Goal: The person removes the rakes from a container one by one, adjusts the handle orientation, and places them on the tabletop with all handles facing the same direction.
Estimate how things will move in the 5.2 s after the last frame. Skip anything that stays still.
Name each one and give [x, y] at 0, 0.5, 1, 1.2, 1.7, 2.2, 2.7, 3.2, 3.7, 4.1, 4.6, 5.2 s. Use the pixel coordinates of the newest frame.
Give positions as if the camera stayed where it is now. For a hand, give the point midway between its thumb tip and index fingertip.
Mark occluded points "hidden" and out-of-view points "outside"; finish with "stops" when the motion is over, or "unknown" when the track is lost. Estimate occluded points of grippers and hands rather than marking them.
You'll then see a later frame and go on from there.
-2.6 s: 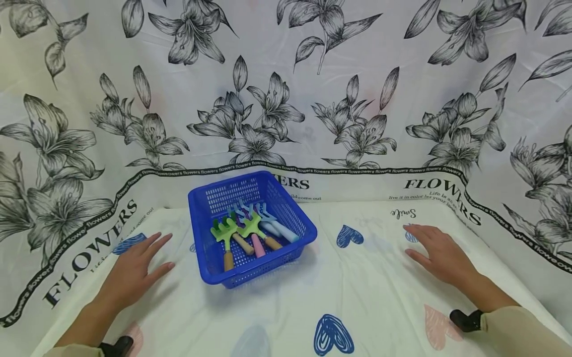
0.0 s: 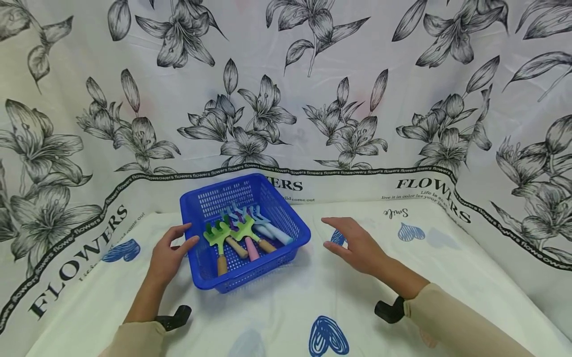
light blue rake with mint-tipped handle: [270, 227] [270, 227] [270, 227] [270, 227] [270, 227] [270, 227] [259, 222] [259, 218] [258, 207] [263, 197] [280, 190] [305, 196]
right hand: [317, 233] [297, 230] [278, 220] [272, 216] [258, 219] [252, 233] [248, 233] [254, 219] [262, 210] [270, 203] [286, 197] [305, 204]

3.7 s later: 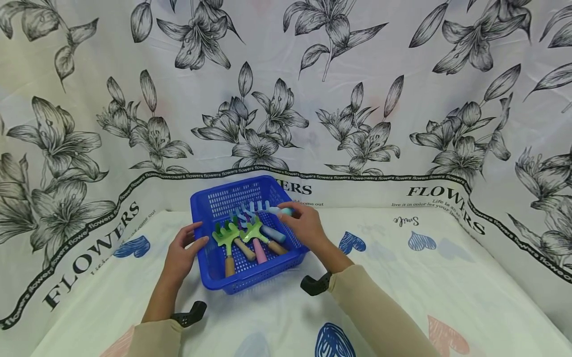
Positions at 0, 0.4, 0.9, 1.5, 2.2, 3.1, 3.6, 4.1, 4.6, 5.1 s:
light blue rake with mint-tipped handle: [270, 209] [275, 199] [293, 192] [318, 200] [328, 220] [323, 227] stops
right hand: [273, 212] [281, 206] [297, 200] [316, 208] [323, 228] [318, 247] [319, 249] [322, 244] [323, 218] [291, 212]

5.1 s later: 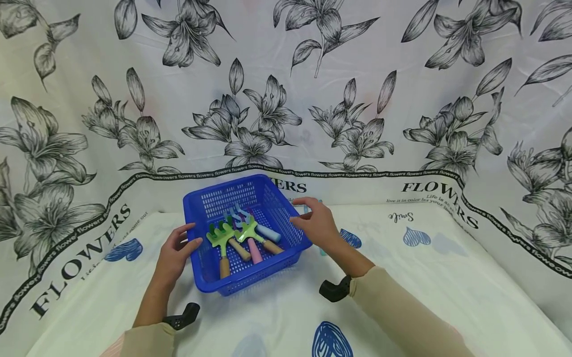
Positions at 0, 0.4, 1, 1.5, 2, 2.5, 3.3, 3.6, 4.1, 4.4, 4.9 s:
lime green rake with wooden handle: [256, 236] [256, 236] [256, 236] [256, 236] [258, 232] [254, 233] [250, 235] [254, 225] [276, 212] [289, 203] [313, 198]
right hand: [285, 211] [261, 223] [251, 237] [250, 248] [249, 240] [250, 231] [259, 219] [268, 213] [288, 211] [304, 204] [323, 206]

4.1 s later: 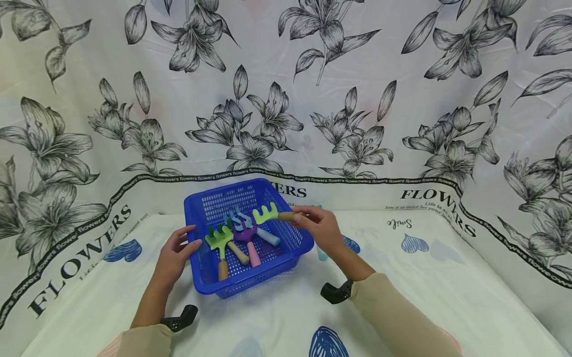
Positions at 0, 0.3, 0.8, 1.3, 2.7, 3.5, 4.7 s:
lime green rake with wooden handle: [277, 215] [289, 207] [313, 202] [331, 220] [340, 226] stops
right hand: [289, 214] [305, 207] [323, 209] [335, 223] [342, 236] [345, 235] [340, 239]

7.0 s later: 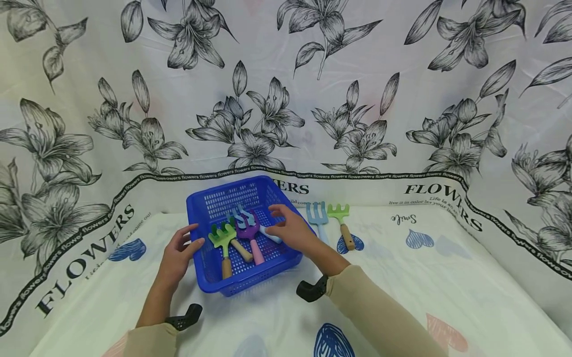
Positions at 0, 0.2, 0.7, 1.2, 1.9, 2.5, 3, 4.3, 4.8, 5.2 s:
purple rake with pink handle: [253, 240] [253, 240] [253, 240] [254, 241] [259, 238] [262, 232] [258, 225] [266, 203] [288, 195] [310, 197]
right hand: [260, 219] [256, 219] [242, 240] [243, 256] [245, 257] [247, 241] [252, 229] [288, 200] [315, 194] [337, 198]

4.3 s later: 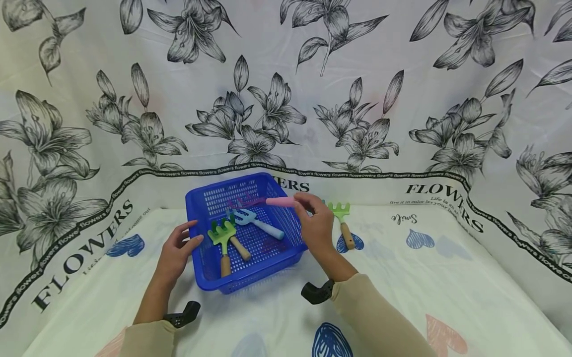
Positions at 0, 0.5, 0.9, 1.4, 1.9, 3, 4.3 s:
purple rake with pink handle: [266, 201] [289, 193] [311, 196] [335, 204] [352, 212] [380, 220] [371, 229]
right hand: [289, 199] [316, 193] [339, 197] [360, 205] [376, 214] [390, 229] [378, 242]

